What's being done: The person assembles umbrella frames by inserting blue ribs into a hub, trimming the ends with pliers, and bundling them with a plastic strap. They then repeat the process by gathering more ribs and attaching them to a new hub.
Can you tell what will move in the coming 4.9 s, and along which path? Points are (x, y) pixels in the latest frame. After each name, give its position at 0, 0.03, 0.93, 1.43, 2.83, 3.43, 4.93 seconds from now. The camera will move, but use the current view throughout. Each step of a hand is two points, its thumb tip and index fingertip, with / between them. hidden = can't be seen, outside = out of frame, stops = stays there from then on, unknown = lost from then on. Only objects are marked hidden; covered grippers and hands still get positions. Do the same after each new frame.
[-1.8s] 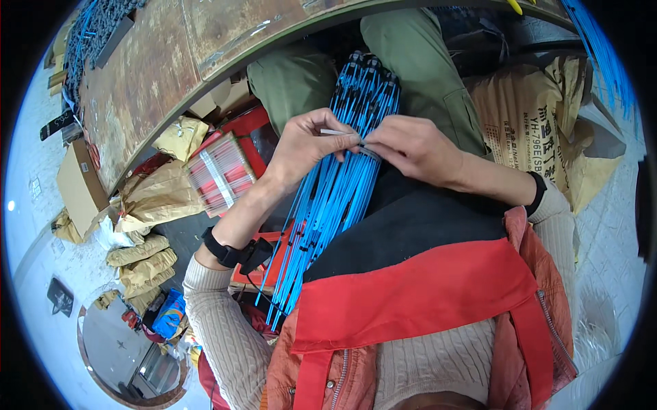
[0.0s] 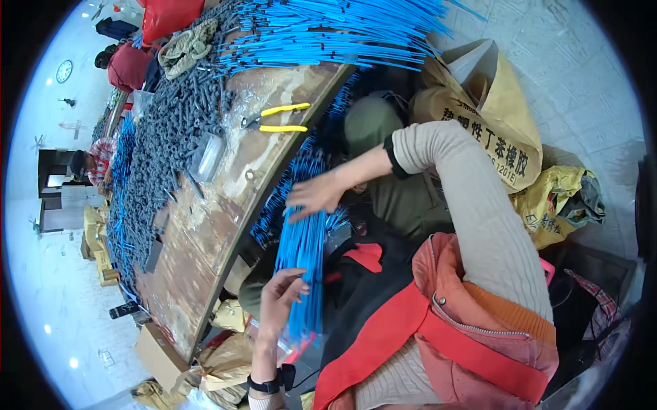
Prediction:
large bundle of blue umbrella frames: (304, 246) (298, 231) hidden hidden hidden hidden hidden
left hand: (300, 283)/(303, 274) (304, 278)/(308, 268) (300, 244)/(306, 241) (333, 237)/(340, 232) (327, 236)/(332, 232) (327, 247)/(331, 243) (324, 217)/(327, 214)
right hand: (324, 214)/(289, 228) (322, 200)/(287, 210) (360, 119)/(359, 116) (318, 169)/(313, 166) (367, 109)/(363, 100) (372, 138)/(369, 133) (256, 74)/(246, 61)

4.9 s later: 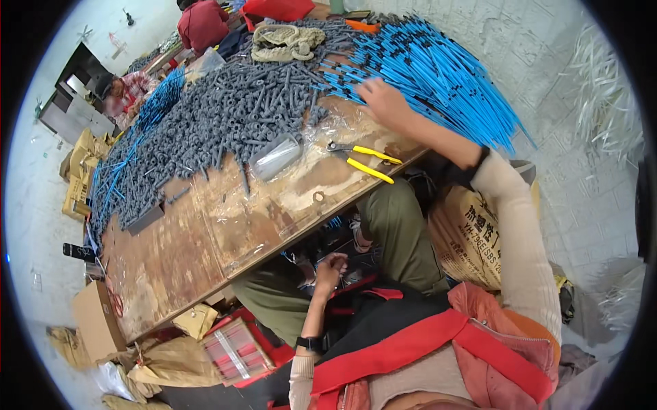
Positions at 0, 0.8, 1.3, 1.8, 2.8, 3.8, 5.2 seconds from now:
handful of blue umbrella ribs: hidden hidden (272, 233) (292, 208) (309, 204) (298, 206) (310, 187)
left hand: (342, 261)/(345, 259) (260, 205)/(257, 193) (250, 214)/(248, 209) (285, 198)/(289, 192) (298, 154)/(299, 151) (275, 178)/(271, 171) (309, 159)/(316, 151)
right hand: (360, 108)/(359, 90) (342, 27)/(345, 29) (324, 194)/(325, 188) (350, 51)/(355, 55) (327, 149)/(325, 155) (324, 188)/(301, 169) (357, 78)/(359, 75)

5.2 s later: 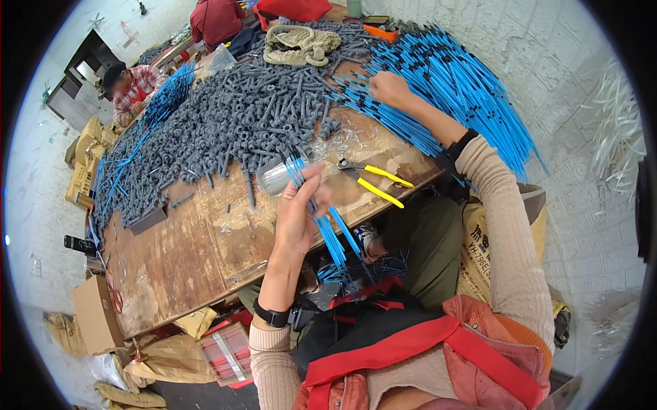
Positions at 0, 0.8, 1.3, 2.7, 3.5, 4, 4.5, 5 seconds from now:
handful of blue umbrella ribs: (318, 210) (299, 229) (309, 198) (313, 207) (307, 230) (291, 270) (270, 281) (242, 280)
left hand: (319, 181)/(327, 172) (276, 226)/(275, 208) (297, 141)/(292, 137) (313, 165)/(308, 154) (298, 185)/(292, 176) (264, 237)/(264, 228) (229, 233)/(225, 230) (212, 226)/(212, 215)
right hand: (372, 89)/(375, 85) (371, 92)/(376, 90) (336, 107)/(338, 100) (343, 171)/(342, 182) (335, 179)/(333, 178) (317, 246)/(319, 238) (301, 215)/(307, 204) (245, 246)/(249, 221)

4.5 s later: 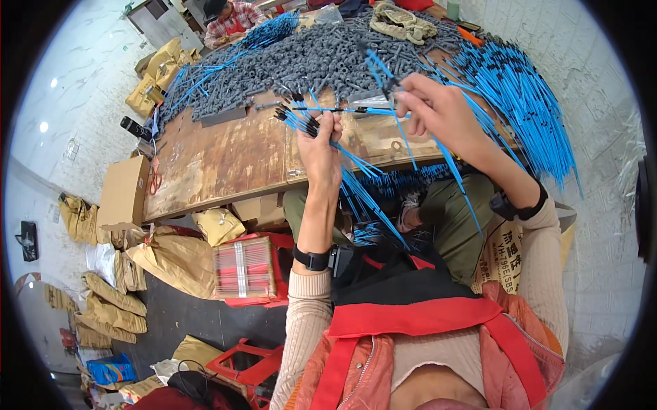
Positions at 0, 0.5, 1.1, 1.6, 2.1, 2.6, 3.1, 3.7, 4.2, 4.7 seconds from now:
handful of blue umbrella ribs: (339, 166) (331, 133) (372, 74) (396, 87) (376, 119) (400, 260) (373, 181) (373, 201) (381, 220) (379, 221)
left hand: (324, 112)/(320, 111) (327, 86)/(327, 83) outside outside (384, 44)/(392, 40) (416, 271)/(429, 264) (384, 182)/(389, 173) (383, 198)/(392, 193) (391, 220)/(399, 214) (390, 221)/(399, 216)
right hand: (397, 99)/(400, 99) (357, 95)/(363, 85) (463, 97)/(460, 101) (428, 132)/(435, 120) (431, 130)/(435, 117) (430, 149)/(427, 136) (371, 102)/(370, 99) (377, 114)/(373, 112) (414, 212)/(394, 197) (415, 208)/(393, 196)

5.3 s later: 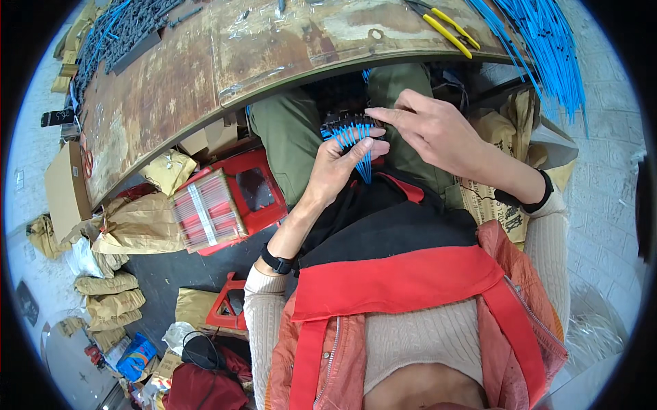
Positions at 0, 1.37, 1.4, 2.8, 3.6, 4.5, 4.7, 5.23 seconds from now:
handful of blue umbrella ribs: hidden (372, 139) (372, 139) (372, 140) (373, 144) (347, 63) (346, 56) (334, 55)
thin metal wire: (365, 116) (374, 113) (373, 113) (366, 116) (366, 122) (344, 69) (343, 59) (336, 55)
thin metal wire: hidden hidden hidden hidden hidden hidden outside (374, 22)
right hand: (403, 127)/(374, 110) (411, 119)/(392, 103) (410, 120)/(391, 104) (402, 117)/(382, 107) (404, 122)/(386, 116) outside outside (392, 30)/(376, 15)

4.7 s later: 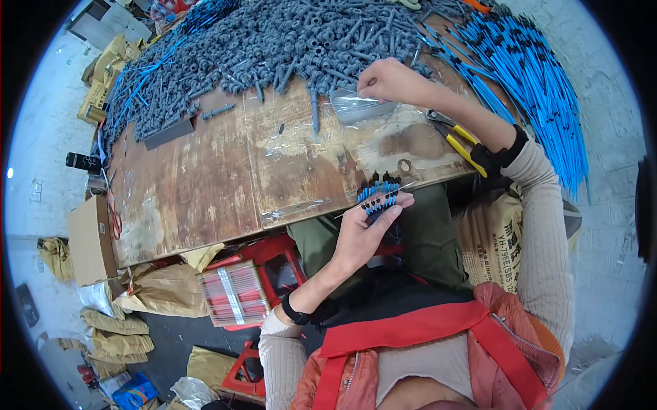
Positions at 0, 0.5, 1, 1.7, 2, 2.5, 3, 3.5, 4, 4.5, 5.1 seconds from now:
thin metal wire: (376, 200) (371, 198) (367, 199) (369, 200) (367, 197) (369, 196) (368, 198) (364, 194) (364, 193) (365, 195) (360, 194)
thin metal wire: (359, 90) (408, 180) (391, 179) (394, 182) (391, 177) (394, 176) (392, 176) (390, 177) (380, 177) (378, 177) (361, 182)
left hand: (398, 211)/(408, 201) (390, 210)/(400, 198) (387, 208)/(397, 197) (389, 208)/(399, 198) (388, 207)/(397, 194) (390, 206)/(398, 195) (390, 206)/(398, 194) (388, 207)/(398, 193) (389, 203)/(398, 192) (390, 205)/(400, 195) (388, 204)/(394, 194)
right hand: (365, 96)/(363, 92) (422, 187)/(410, 173) (421, 194)/(396, 176) (424, 186)/(399, 176) (412, 186)/(397, 173) (419, 188)/(403, 172) (420, 182)/(404, 171) (410, 186)/(401, 169) (403, 200)/(390, 170) (403, 200)/(390, 171) (395, 197)/(375, 178)

